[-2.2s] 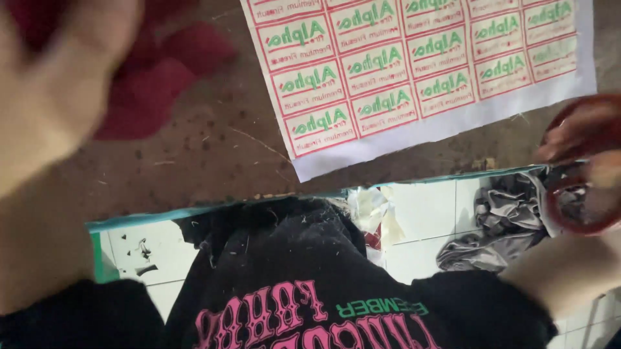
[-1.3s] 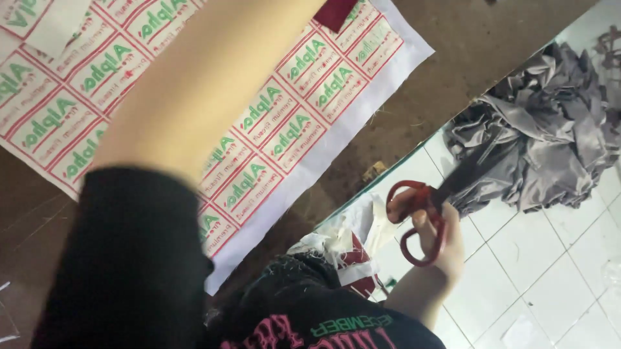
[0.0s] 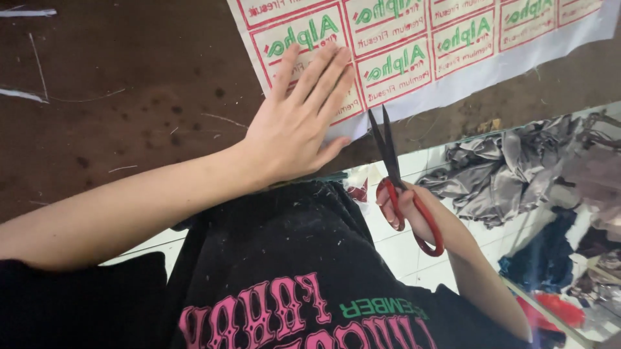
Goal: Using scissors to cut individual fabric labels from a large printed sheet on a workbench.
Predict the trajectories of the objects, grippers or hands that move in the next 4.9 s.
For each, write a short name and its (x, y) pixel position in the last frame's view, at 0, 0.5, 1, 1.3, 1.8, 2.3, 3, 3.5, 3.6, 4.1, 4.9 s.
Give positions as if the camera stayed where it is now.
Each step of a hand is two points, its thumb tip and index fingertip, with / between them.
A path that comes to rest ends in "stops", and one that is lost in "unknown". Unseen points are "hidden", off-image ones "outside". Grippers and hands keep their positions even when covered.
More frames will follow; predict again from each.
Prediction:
red-handled scissors: (397, 184) (389, 190) (380, 182) (378, 179) (377, 168) (376, 161) (382, 153) (385, 153) (388, 150) (392, 131) (393, 133)
left hand: (351, 142)/(353, 68) (349, 127)/(345, 127) (348, 134)/(338, 143) (346, 136)/(338, 144) (345, 135)/(339, 144) (348, 139)/(341, 146) (348, 141)/(344, 148) (350, 148)/(343, 155) (350, 147)/(343, 154) (357, 143)/(351, 140) (338, 112)/(321, 24)
right hand: (408, 196)/(379, 209) (385, 203)/(385, 212) (397, 197)/(372, 211) (396, 193)/(376, 215) (388, 184)/(370, 203) (391, 181)/(374, 199) (410, 165)/(380, 196) (412, 167)/(379, 193) (417, 160)/(380, 189) (420, 125)/(376, 166) (401, 129)/(385, 176)

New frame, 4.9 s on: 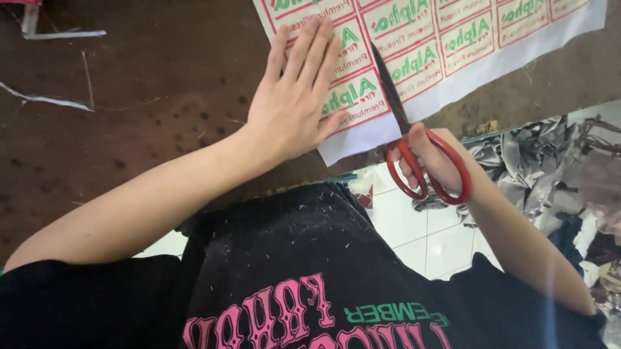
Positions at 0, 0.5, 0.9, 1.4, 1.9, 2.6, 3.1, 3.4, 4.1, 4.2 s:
red-handled scissors: (407, 132) (405, 122) (399, 111) (397, 102) (397, 94) (391, 85) (386, 71) (382, 62) (382, 52) (382, 44)
large printed label sheet: (427, 47) (426, 44) (419, 32) (425, 21) (431, 15) (427, 11) outside outside outside outside
left hand: (355, 114)/(339, 36) (351, 113)/(338, 37) (350, 113)/(336, 36) (350, 112)/(338, 36) (352, 112)/(339, 34) (349, 99)/(328, 11) (348, 98)/(320, 3) (347, 97)/(319, 3) (346, 98)/(319, 3) (341, 94)/outside
right hand: (415, 127)/(400, 173) (422, 117)/(393, 162) (414, 110)/(396, 157) (410, 97)/(363, 137) (419, 85)/(366, 138) (410, 75)/(404, 146) (405, 57)/(395, 133) (402, 49)/(386, 127) (405, 24)/(382, 111) (404, 15)/(383, 108)

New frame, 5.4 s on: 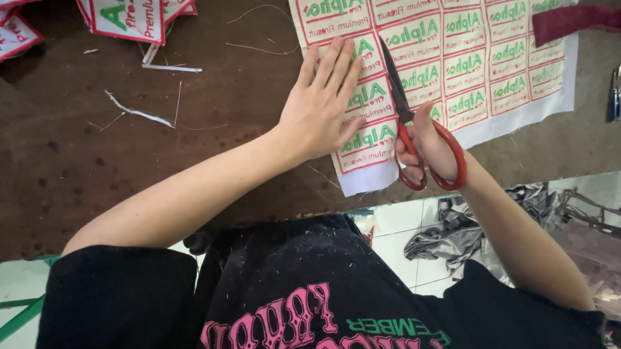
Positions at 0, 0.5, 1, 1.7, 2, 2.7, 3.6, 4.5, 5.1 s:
red-handled scissors: (406, 115) (403, 112) (401, 103) (400, 87) (400, 91) (395, 82) (393, 57) (390, 40) (389, 24)
large printed label sheet: (441, 68) (441, 71) (442, 70) (443, 66) (442, 67) (436, 52) (442, 26) (445, 30) (448, 27)
left hand: (367, 120)/(361, 58) (367, 125)/(360, 63) (367, 124)/(361, 54) (369, 126)/(359, 53) (376, 95)/(360, 40) (367, 77)/outside stops
right hand: (430, 104)/(403, 155) (422, 102)/(406, 157) (421, 91)/(403, 145) (423, 70)/(383, 133) (420, 75)/(399, 136) (415, 66)/(396, 131) (411, 35)/(394, 106) (406, 9)/(391, 85) outside/(391, 69)

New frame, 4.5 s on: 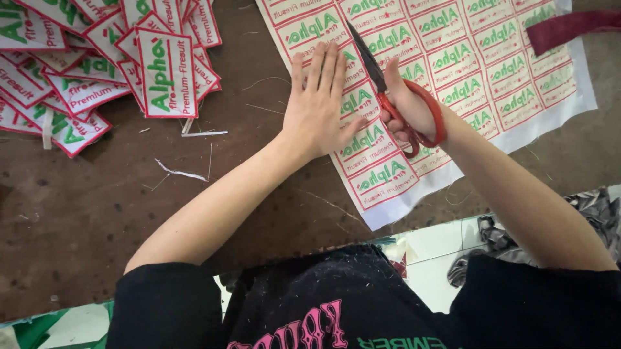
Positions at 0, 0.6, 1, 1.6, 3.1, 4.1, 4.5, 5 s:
red-handled scissors: (381, 85) (378, 73) (376, 67) (376, 72) (368, 74) (358, 53) (357, 49) (352, 33)
left hand: (368, 118)/(342, 53) (368, 119)/(343, 53) (368, 119)/(344, 54) (359, 97)/(335, 42) (342, 77)/(307, 37) (342, 80)/(305, 22) (342, 82)/(307, 27) (343, 78)/(303, 21)
right hand: (390, 60)/(390, 122) (388, 43)/(387, 108) (386, 33)/(382, 102) (391, 41)/(384, 108) (379, 48)/(380, 108) (368, 23)/(371, 88) (362, 22)/(371, 79) (350, 8)/(353, 65)

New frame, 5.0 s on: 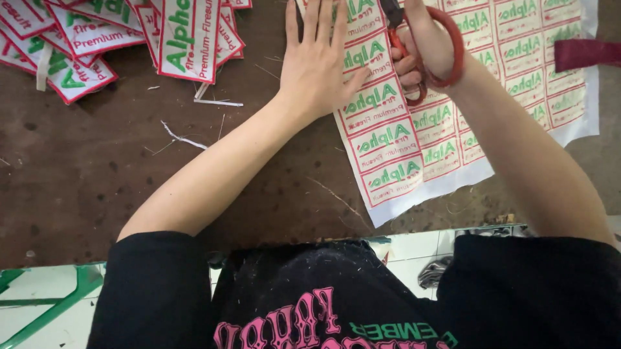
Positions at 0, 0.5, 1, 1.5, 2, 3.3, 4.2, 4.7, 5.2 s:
red-handled scissors: (397, 19) (395, 12) (400, 10) (403, 17) (407, 4) outside outside (481, 16) (466, 28)
large printed label sheet: (466, 60) (462, 59) (457, 56) (451, 59) (453, 54) (455, 53) (472, 64) (514, 66) (495, 41)
narrow strip of printed labels: hidden hidden hidden hidden hidden hidden hidden (353, 178) (365, 158)
left hand: (371, 67)/outside (371, 68)/outside (371, 68)/outside (373, 68)/outside (372, 72)/(344, 3) (367, 71)/(338, 2) (364, 75)/(338, 6) (331, 133)/(314, 79) (343, 150)/(290, 134)
right hand: outside/(389, 54) outside/(394, 43) outside/(387, 31) outside/(394, 29) outside/(377, 4) outside/(389, 3) outside/(389, 2) outside/(472, 53) (457, 40)/(478, 44)

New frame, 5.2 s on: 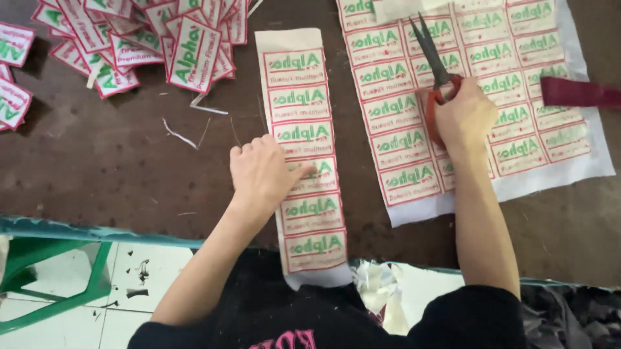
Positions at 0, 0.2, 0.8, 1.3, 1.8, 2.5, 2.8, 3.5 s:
red-handled scissors: (442, 81) (442, 81) (441, 84) (450, 79) (447, 77) (466, 299) (415, 320) (396, 294)
large printed label sheet: (471, 97) (471, 97) (471, 97) (471, 97) (470, 95) (413, 160) (422, 178) (424, 186)
narrow strip of printed labels: (305, 160) (298, 168) (382, 69) outside outside hidden hidden hidden
left hand: (316, 172)/(271, 153) (301, 163)/(277, 159) (354, 42)/outside outside (387, 143)/(387, 99) (357, 224)/(348, 167) (377, 240)/(370, 182) (369, 242)/(367, 238)
right hand: (435, 91)/(455, 95) (432, 93)/(455, 97) (423, 96)/(453, 98) (431, 92)/(467, 91) (426, 87)/(462, 89) (479, 320)/(441, 314) (431, 335)/outside (400, 298)/(381, 321)

